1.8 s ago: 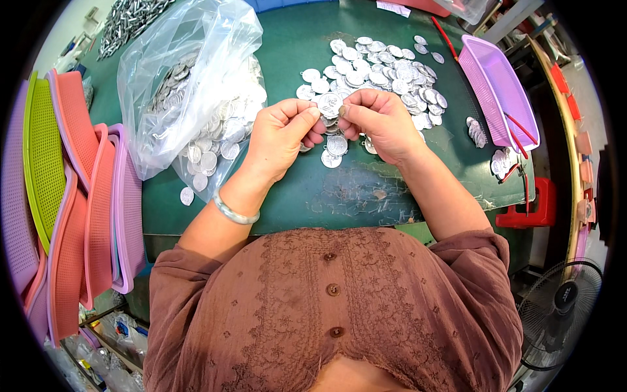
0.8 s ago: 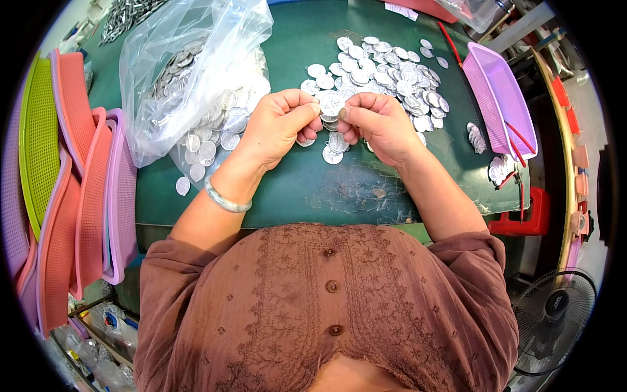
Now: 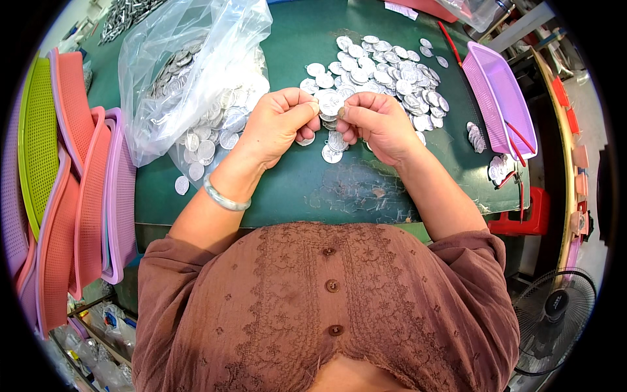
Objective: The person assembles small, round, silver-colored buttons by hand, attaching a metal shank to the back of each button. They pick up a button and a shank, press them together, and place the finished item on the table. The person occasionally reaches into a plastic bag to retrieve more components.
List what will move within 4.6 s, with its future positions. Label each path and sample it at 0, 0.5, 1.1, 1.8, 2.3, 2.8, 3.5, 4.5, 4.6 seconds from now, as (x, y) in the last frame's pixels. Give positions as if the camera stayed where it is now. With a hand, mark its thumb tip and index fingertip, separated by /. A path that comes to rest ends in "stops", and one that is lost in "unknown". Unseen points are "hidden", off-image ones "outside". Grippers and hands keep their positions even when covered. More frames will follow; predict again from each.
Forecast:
round silver button: (331, 103) (331, 103) (327, 100) (310, 108) hidden hidden hidden hidden hidden
left hand: (317, 105)/(320, 111) (318, 105)/(321, 111) (310, 97)/(321, 94) (298, 96)/(312, 93) (312, 105)/(314, 105) (319, 109)/(320, 109) (318, 103)/(321, 100) (326, 108)/(329, 91) (326, 108)/(330, 92)
right hand: (344, 110)/(343, 114) (345, 110)/(343, 114) (347, 108)/(345, 99) (349, 109)/(348, 94) (335, 117)/(340, 102) (340, 116)/(342, 107) stops

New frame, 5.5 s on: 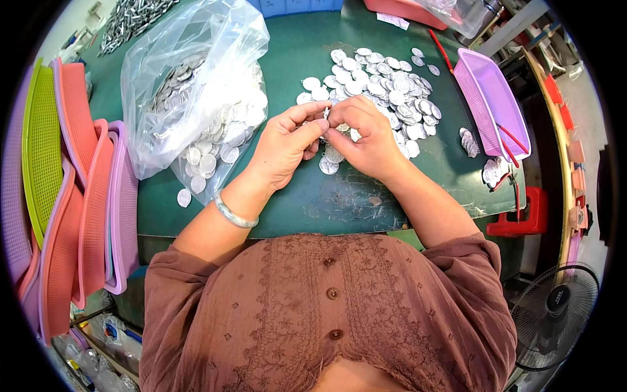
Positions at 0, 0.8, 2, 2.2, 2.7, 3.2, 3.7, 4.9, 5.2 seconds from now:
round silver button: (326, 114) outside hidden hidden hidden hidden hidden hidden hidden
round silver button: hidden hidden (311, 97) (313, 104) (316, 109) (324, 114) (321, 113) (298, 126) (290, 131)
left hand: (323, 123)/(329, 109) (294, 114)/(306, 105) (303, 107)/(305, 98) (305, 110)/(308, 102) (309, 114)/(315, 110) (306, 113)/(313, 121) (304, 111)/(313, 117) (158, 62)/(147, 53) (267, 94)/(297, 94)
right hand: (332, 132)/(337, 127) outside (322, 102)/(320, 93) (327, 110)/(325, 101) (327, 122)/(322, 104) (334, 108)/(330, 109) (333, 108)/(329, 109) (333, 121)/(330, 104) (333, 138)/(327, 118)

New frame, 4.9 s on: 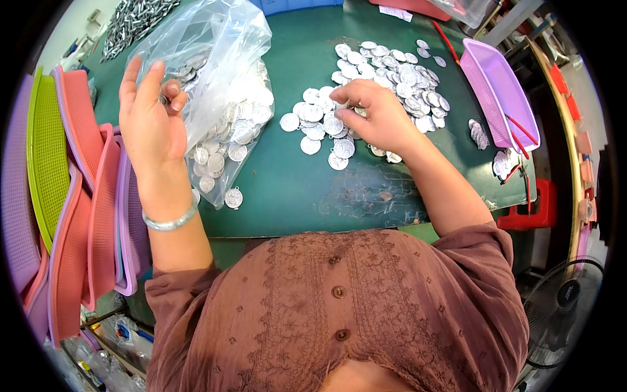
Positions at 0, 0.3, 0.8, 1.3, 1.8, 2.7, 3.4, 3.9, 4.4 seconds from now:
round silver button: (305, 122) (297, 127) (320, 109) (326, 102) (321, 108) (328, 99) stops
left hand: (159, 64)/(149, 56) (272, 90)/(302, 89) (312, 117)/(315, 84) (313, 110)/(319, 93) (307, 105)/(315, 91) (318, 110)/(323, 112) (315, 110)/(323, 113) stops
right hand: (341, 116)/(337, 99) (341, 133)/(334, 113) (342, 104)/(337, 101) (342, 107)/(340, 105) (340, 110)/(336, 103) unknown

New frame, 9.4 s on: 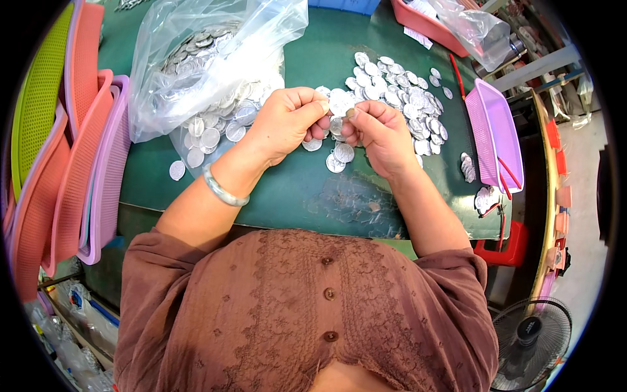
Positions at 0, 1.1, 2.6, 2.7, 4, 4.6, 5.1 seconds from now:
round silver button: (341, 105) (342, 104) (312, 107) (310, 111) (313, 130) (315, 128) (315, 125)
round silver button: hidden hidden (338, 126) (338, 126) (335, 111) (329, 106) (320, 105)
left hand: (327, 104)/(332, 113) (328, 104)/(333, 113) (310, 98)/(322, 94) (309, 96)/(320, 96) (325, 111)/(334, 104) (325, 109)/(326, 105) (316, 103)/(316, 103)
right hand: (354, 112)/(347, 116) (350, 115)/(348, 113) (353, 122)/(353, 108) (348, 131)/(350, 114) (346, 120)/(344, 108) (353, 116)/(348, 103) (347, 137)/(350, 115)

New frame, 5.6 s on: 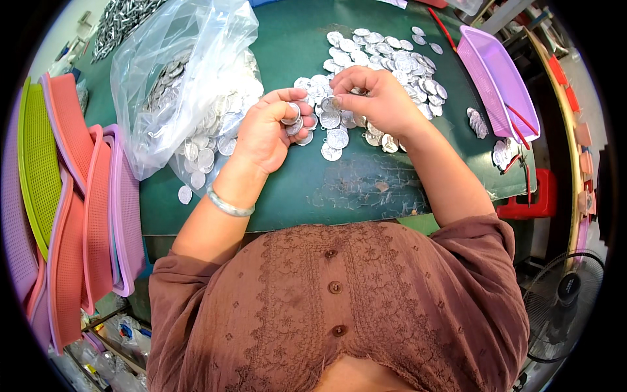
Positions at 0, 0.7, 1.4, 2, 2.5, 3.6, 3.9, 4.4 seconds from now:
round silver button: (330, 104) (318, 93) (317, 92) (320, 88) hidden hidden hidden hidden
round silver button: (330, 120) (330, 120) (330, 120) (330, 120) (330, 119) (318, 97) stops
left hand: (294, 108)/(301, 99) (308, 104)/(315, 109) (310, 102)/(317, 103) (302, 94)/(311, 89) (296, 99)/(299, 92) (305, 99)/(310, 95) (304, 97)/(311, 89) (305, 96)/(313, 95)
right hand: (338, 103)/(339, 98) (335, 94)/(329, 84) (333, 101)/(329, 94) (336, 95)/(335, 87) (338, 116)/(336, 102) (334, 104)/(333, 95) stops

